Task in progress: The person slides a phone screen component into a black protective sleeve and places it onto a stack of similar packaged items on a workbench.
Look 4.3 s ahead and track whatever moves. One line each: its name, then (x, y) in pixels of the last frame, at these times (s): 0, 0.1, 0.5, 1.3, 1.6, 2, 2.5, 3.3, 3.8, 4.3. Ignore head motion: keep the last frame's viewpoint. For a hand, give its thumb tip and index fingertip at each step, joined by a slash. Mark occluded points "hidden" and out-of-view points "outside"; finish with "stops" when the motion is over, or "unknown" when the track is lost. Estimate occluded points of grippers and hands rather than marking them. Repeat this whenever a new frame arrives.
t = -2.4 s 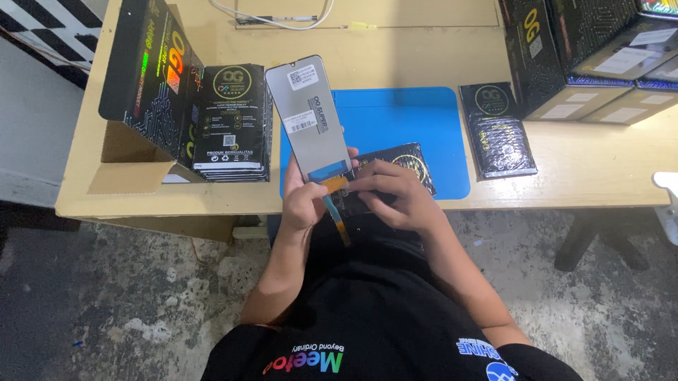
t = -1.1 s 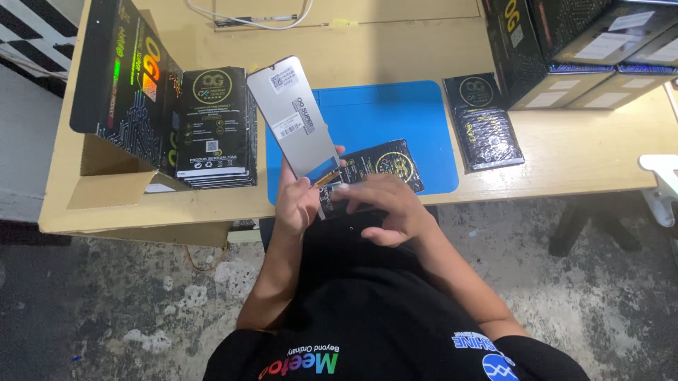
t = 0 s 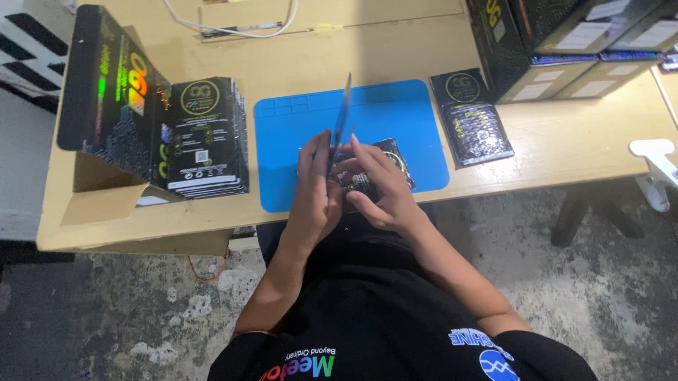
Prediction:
phone screen panel: (342, 119) (353, 118) (403, 134) (461, 127) (455, 129) (453, 130) (460, 123) (451, 124) (437, 132) (424, 132)
black protective sleeve: (390, 161) (390, 161) (390, 161) (351, 174) (352, 175) (351, 175) (370, 175) (375, 165) stops
left hand: (333, 179)/(329, 132) (338, 177)/(338, 132) (384, 203)/(363, 135) (356, 209)/(344, 141) (354, 208)/(346, 149) (354, 203)/(347, 153) (374, 209)/(366, 143) (381, 199)/(370, 130) (380, 201)/(365, 128) (383, 197)/(358, 125)
right hand: (349, 191)/(350, 140) (354, 188)/(362, 134) (400, 158)/(403, 134) (463, 151)/(469, 134) (457, 151)/(462, 138) (456, 151)/(460, 137) (450, 151)/(459, 122) (445, 151)/(445, 126) (429, 163)/(421, 135) (412, 173)/(414, 132)

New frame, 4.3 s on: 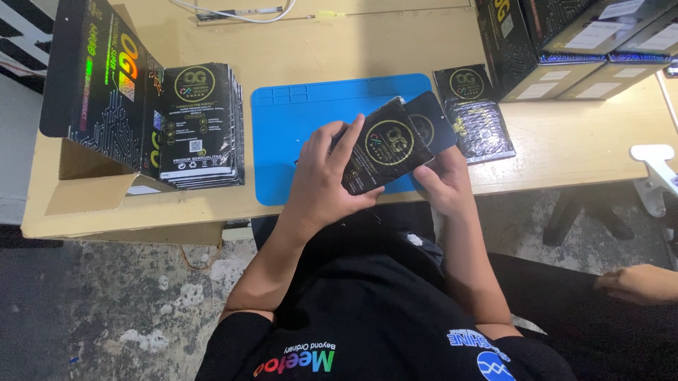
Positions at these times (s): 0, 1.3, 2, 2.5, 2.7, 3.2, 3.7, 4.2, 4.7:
black protective sleeve: (376, 151) (376, 145) (401, 106) (471, 114) (467, 113) (476, 111) stops
black protective sleeve: (197, 121) (197, 121) (197, 121) (197, 121) (197, 121) (197, 121) (218, 161) (346, 155) (339, 157)
left hand: (384, 189)/(362, 113) (382, 195)/(357, 110) (365, 159)/(338, 108) (361, 178)/(365, 158) (336, 194)/(344, 189) (215, 199)/(209, 168) (228, 198)/(237, 203) (324, 190)/(326, 172) (326, 190)/(302, 126)
right hand: (415, 165)/(420, 123) (430, 190)/(425, 123) (423, 146)/(429, 105) (483, 139)/(494, 122) (474, 139)/(496, 121) (496, 134)/(501, 125) (393, 171)/(385, 164) (406, 154)/(422, 146) (409, 156)/(405, 151)

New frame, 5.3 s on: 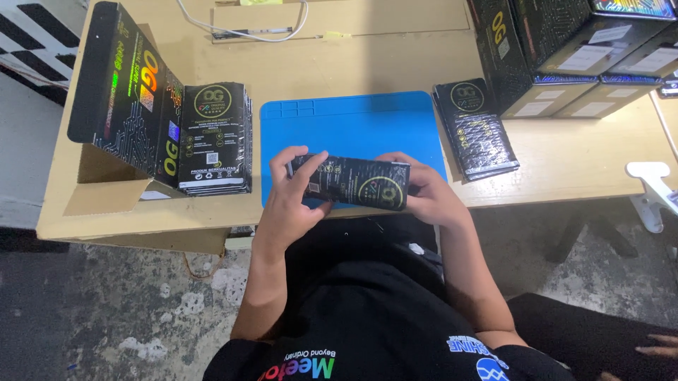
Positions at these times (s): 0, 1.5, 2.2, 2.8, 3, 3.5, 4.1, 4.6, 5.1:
black protective sleeve: (352, 181) (321, 134) stops
phone screen panel: hidden (367, 169) (354, 157) (348, 153) (348, 150) (358, 154) (347, 137) (352, 137) (367, 147)
clear printed protective film: hidden (367, 169) (354, 157) (348, 153) (348, 150) (358, 154) (332, 165) (363, 191) (375, 195)
left hand: (330, 202)/(327, 156) (328, 187)/(325, 185) (315, 185)/(313, 178) (311, 183)/(307, 175) (314, 186)/(310, 177) (328, 195)/(320, 193) (329, 184)/(321, 172) (326, 185)/(317, 180) (331, 196)/(328, 176)
right hand: (381, 199)/(375, 195) (408, 173)/(397, 169) (406, 159)/(397, 155) (409, 152)/(405, 137) (409, 149)/(408, 137) (412, 143)/(418, 142) (331, 207)/(350, 217) (424, 196)/(419, 197) (440, 181)/(436, 182)

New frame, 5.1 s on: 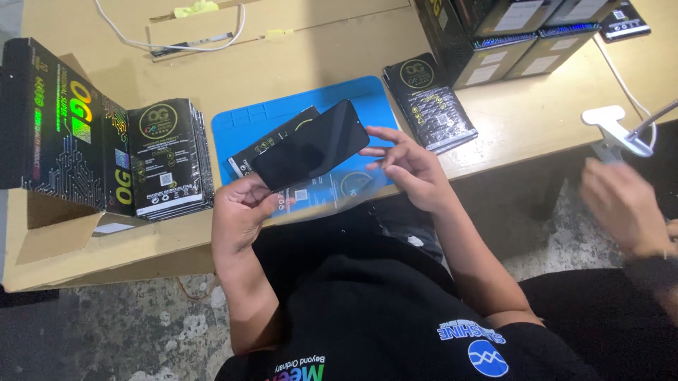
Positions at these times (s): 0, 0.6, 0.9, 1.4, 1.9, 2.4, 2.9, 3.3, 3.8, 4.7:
left hand: (288, 200)/(281, 181) (287, 192)/(279, 177) (275, 193)/(270, 177) (285, 195)/(283, 182) (283, 197)/(280, 186) (283, 195)/(278, 186) (284, 197)/(281, 184) (282, 195)/(278, 183) (277, 197)/(275, 180) (274, 189)/(275, 177)

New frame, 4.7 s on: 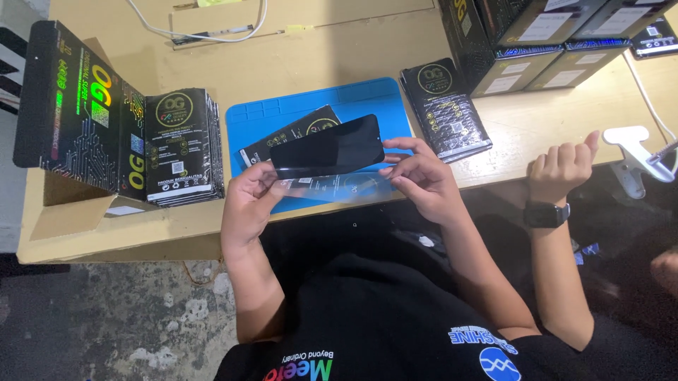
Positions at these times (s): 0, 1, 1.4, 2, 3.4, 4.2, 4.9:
phone screen panel: (327, 148) (335, 149) (335, 150) (332, 153) (328, 167) stops
clear printed protective film: (335, 187) (339, 183) (340, 181) (338, 183) (330, 168) stops
left hand: (288, 185)/(290, 173) (296, 186)/(295, 174) (298, 188)/(296, 173) (293, 185)/(293, 165) (285, 175)/(288, 181) (281, 175)/(283, 186) (279, 175)/(282, 177)
right hand: (392, 178)/(391, 178) (398, 177)/(397, 179) (399, 176)/(397, 177) (396, 177)/(395, 179) (395, 165)/(394, 164) (392, 175)/(387, 172) (389, 170)/(386, 169)

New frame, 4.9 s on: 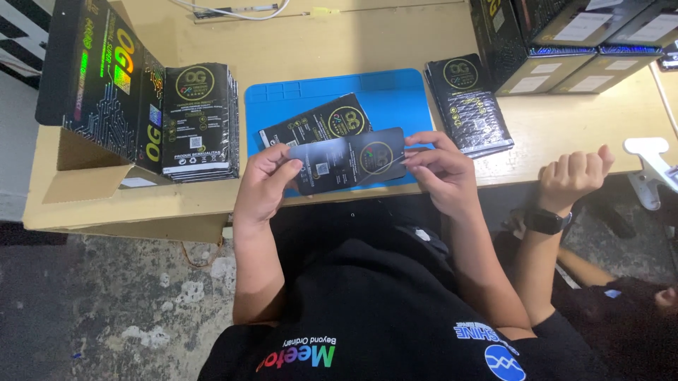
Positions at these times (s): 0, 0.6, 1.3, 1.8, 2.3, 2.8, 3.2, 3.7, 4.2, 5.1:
phone screen panel: (347, 161) (342, 169) (349, 174) (354, 172) (359, 173) (347, 158) (316, 111) (322, 113) (292, 108) (317, 113)
clear printed protective film: (350, 161) (344, 166) (350, 156) (354, 156) (363, 169) (349, 157) (316, 111) (322, 113) (292, 108) (317, 113)
left hand: (297, 162)/(301, 165) (284, 161)/(292, 158) (297, 159)/(305, 160) (302, 161)/(309, 157) (309, 167)/(315, 161) (298, 159)/(303, 149) (296, 162)/(286, 148) (298, 167)/(286, 153) (304, 162)/(281, 127) (332, 171)/(318, 141)
right hand: (411, 166)/(408, 164) (403, 162)/(397, 162) (411, 141)/(403, 142) (416, 144)/(410, 145) (424, 151)/(419, 159) (417, 148)/(412, 156) (383, 174)/(376, 154) (326, 194)/(315, 139) (340, 168)/(333, 125) (333, 172)/(326, 157)

